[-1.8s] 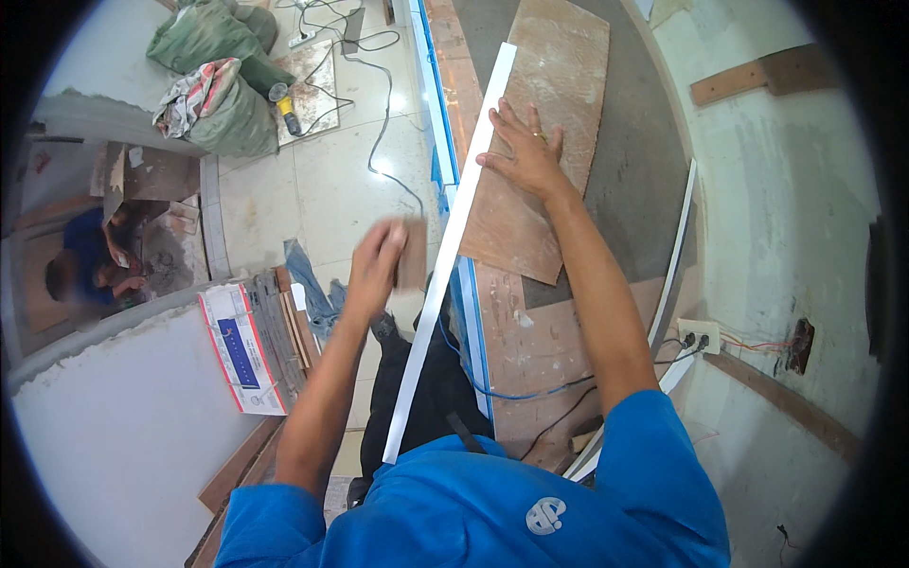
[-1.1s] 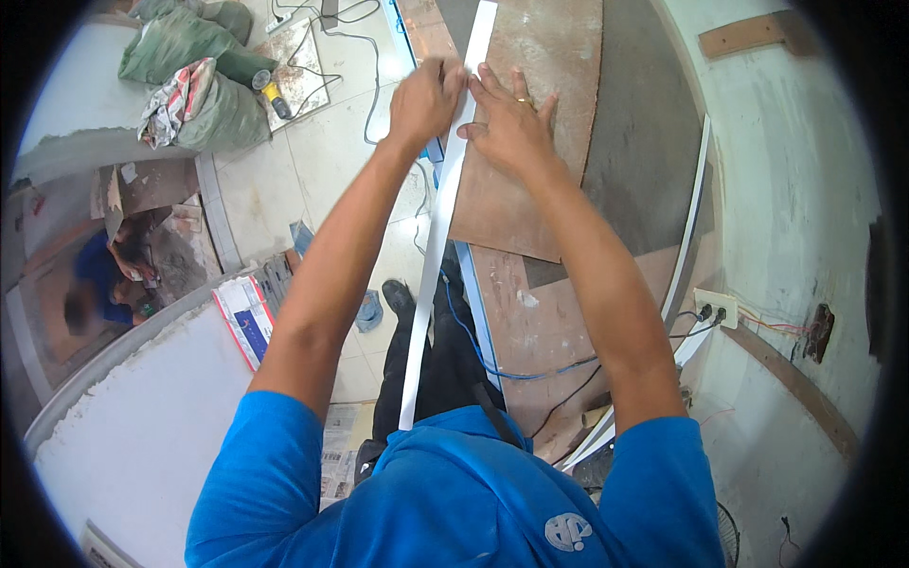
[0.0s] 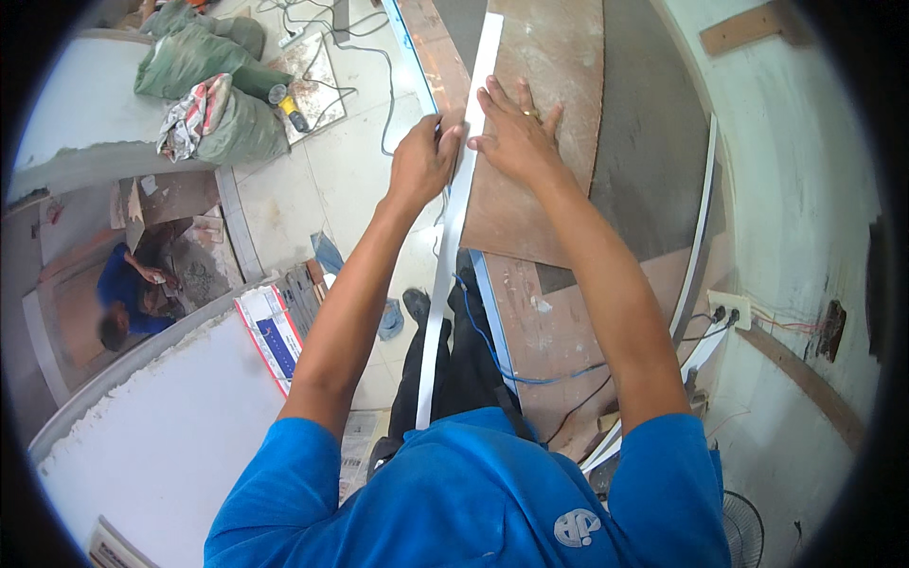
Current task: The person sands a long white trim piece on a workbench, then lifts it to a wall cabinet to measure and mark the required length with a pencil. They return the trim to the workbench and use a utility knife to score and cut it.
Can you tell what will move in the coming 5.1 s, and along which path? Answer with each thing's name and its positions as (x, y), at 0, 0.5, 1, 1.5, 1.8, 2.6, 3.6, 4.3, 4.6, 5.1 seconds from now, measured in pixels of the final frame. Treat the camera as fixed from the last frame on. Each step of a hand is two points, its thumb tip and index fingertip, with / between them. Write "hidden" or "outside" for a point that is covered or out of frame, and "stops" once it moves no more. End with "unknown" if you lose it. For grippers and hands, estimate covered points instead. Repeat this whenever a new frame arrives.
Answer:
narrow white trim strip: (453, 220) (454, 209) (455, 210) (453, 212) (452, 228) (489, 224) (537, 272) (557, 262) (570, 249) (587, 215)
small wooden sanding block: (452, 125) (462, 57) (456, 132) (398, 342) (419, 329) (319, 354) (379, 335) (428, 221) (476, 145) (544, 63)
left hand: (460, 126)/(444, 126) (471, 53)/(451, 57) (461, 138)/(443, 145) (388, 309)/(413, 305) (412, 295)/(431, 282) (307, 321)/(327, 314) (365, 297)/(397, 283) (432, 206)/(430, 201) (483, 165)/(486, 137) (528, 72)/(553, 49)
right hand: (476, 140)/(483, 90) (474, 149)/(486, 94) (477, 147)/(489, 92) (483, 153)/(503, 100) (458, 262)/(485, 232) (467, 239)/(491, 202) (537, 251)/(519, 241) (528, 298)/(516, 294) (528, 294)/(521, 289) (550, 252)/(593, 252)

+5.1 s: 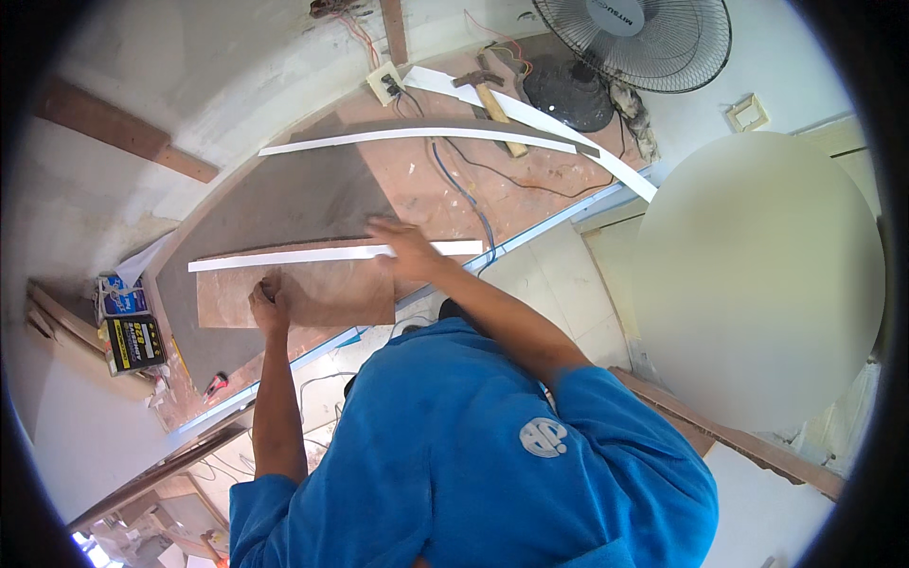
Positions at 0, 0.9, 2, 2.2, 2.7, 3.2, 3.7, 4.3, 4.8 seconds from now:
narrow white trim strip: (338, 254) (345, 256) (324, 267) (327, 253) (349, 252) (341, 259) (331, 257) stops
wide white trim strip: (547, 125) (547, 125) (538, 123) (564, 118) (584, 140) (582, 128) (597, 130) (619, 146) (609, 154)
wooden-handled hammer: (496, 111) (496, 111) (496, 111) (496, 111) (496, 111) (496, 111) (491, 114) (464, 117) (469, 107)
left hand: (280, 294)/(260, 282) (369, 299)/(354, 269) (398, 271)/(380, 253) (398, 265)/(384, 245) (392, 276)/(378, 256) (393, 272)/(380, 265) (500, 105)/(477, 90) (448, 99)/(428, 92) (684, 302)/(709, 299)
right hand: (380, 260)/(371, 231) (570, 270)/(570, 268) (632, 167)/(635, 144) (652, 162)/(655, 143) (614, 164)/(615, 149) (569, 118)/(574, 118) (578, 115)/(583, 116) (649, 169)/(654, 174) (669, 216)/(672, 222)

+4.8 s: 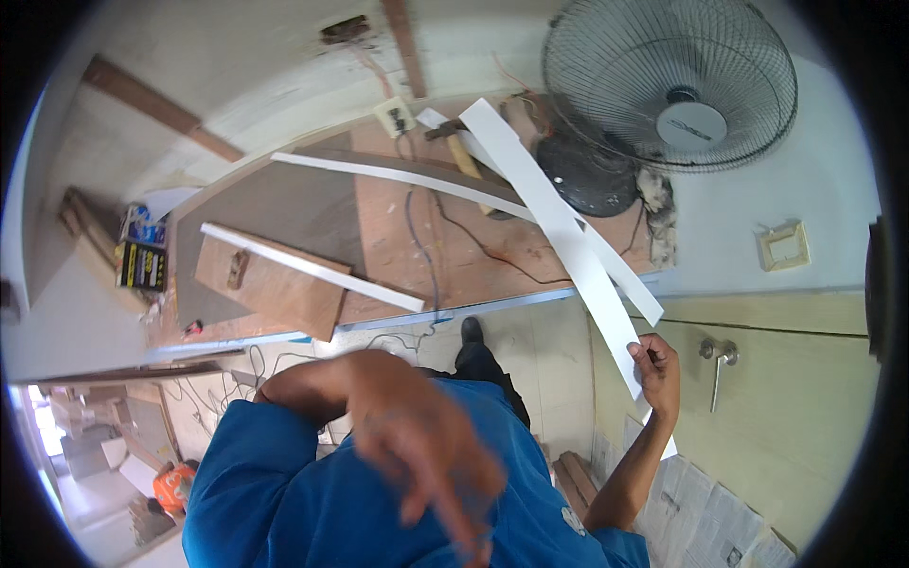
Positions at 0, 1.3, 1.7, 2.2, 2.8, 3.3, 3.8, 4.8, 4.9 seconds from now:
wide white trim strip: (578, 256) (290, 267) (331, 314) (321, 341) (292, 392) (201, 294) hidden hidden hidden
left hand: (428, 485)/(477, 501) outside outside outside outside (309, 442)/(294, 406) unknown
right hand: (632, 345)/(636, 353) (450, 356)/(463, 354) (460, 349)/(470, 345) (450, 355)/(457, 348) (387, 374)/(394, 364) (329, 347)/(330, 334) (151, 244)/(169, 213) unknown

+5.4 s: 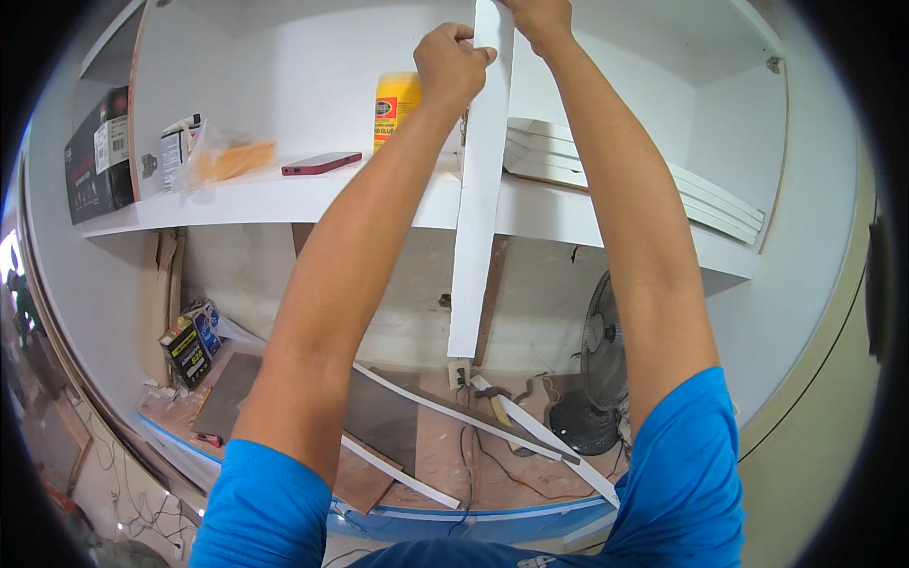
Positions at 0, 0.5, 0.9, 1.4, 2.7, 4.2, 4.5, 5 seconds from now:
wide white trim strip: (486, 135) (481, 146) (486, 142) (490, 122) (496, 91) stops
left hand: (493, 53)/(470, 35) (481, 42)/(466, 39) (481, 46)/(472, 43) (488, 67)/(471, 64) (489, 57)/(471, 53) stops
right hand: outside (500, 42)/(509, 41) (515, 76)/(535, 48) (484, 203)/(495, 197) outside stops

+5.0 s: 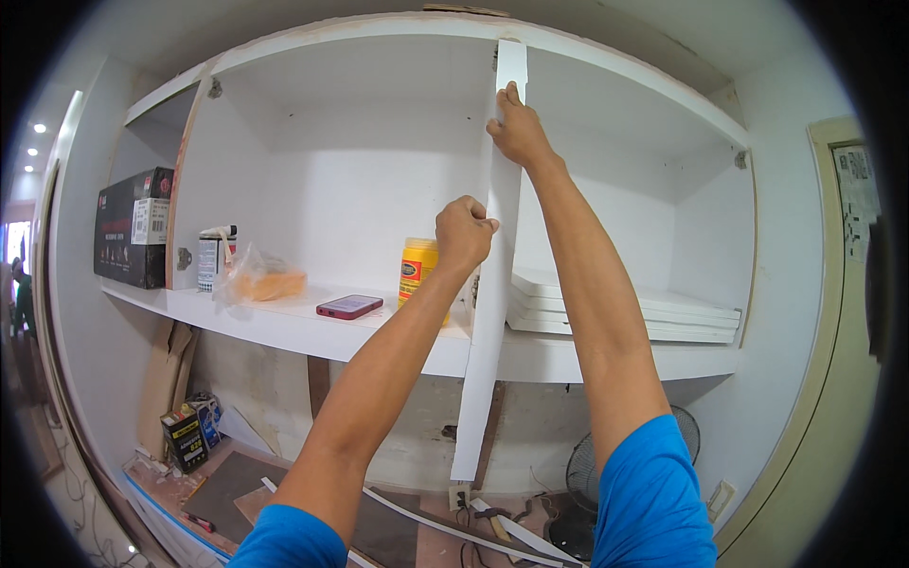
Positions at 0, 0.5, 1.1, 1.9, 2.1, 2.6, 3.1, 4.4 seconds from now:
wide white trim strip: (498, 256) (493, 252) (489, 256) (509, 254) (511, 246) (513, 241) (499, 302) (489, 311)
left hand: (493, 223)/(482, 218) (487, 224)/(479, 221) (485, 221)/(477, 220) (519, 235)/(501, 199) (523, 235)/(503, 197) (522, 235)/(502, 196) (513, 221)/(499, 202) (511, 228)/(490, 198)
right hand: (491, 123)/(502, 90) (489, 123)/(500, 90) (486, 123)/(498, 92) (503, 76)/(505, 54) (505, 64)/(505, 44) (506, 65)/(505, 44) (507, 97)/(512, 72) (475, 369)/(485, 346)

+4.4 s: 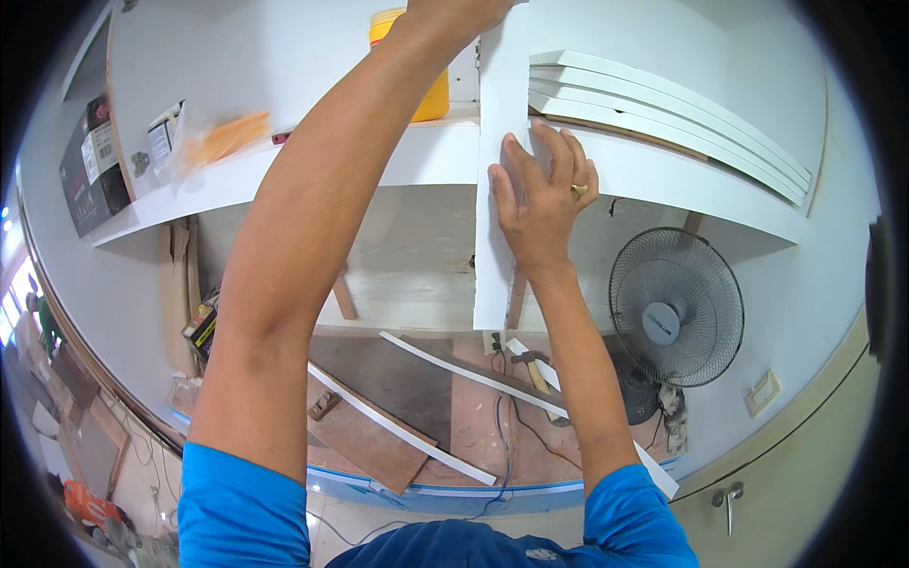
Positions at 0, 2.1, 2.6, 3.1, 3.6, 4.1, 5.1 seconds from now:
wide white trim strip: (504, 92) hidden hidden hidden (563, 137) (525, 105) (503, 95)
yellow pencil: hidden (226, 390) (226, 390) (235, 375) (247, 368) (277, 352) (407, 178)
left hand: outside (344, 514)/(341, 517) (288, 490)/(292, 499) (240, 394)/(236, 393) (249, 392)/(243, 394) (314, 376)/(312, 373) (462, 146)/(452, 140)

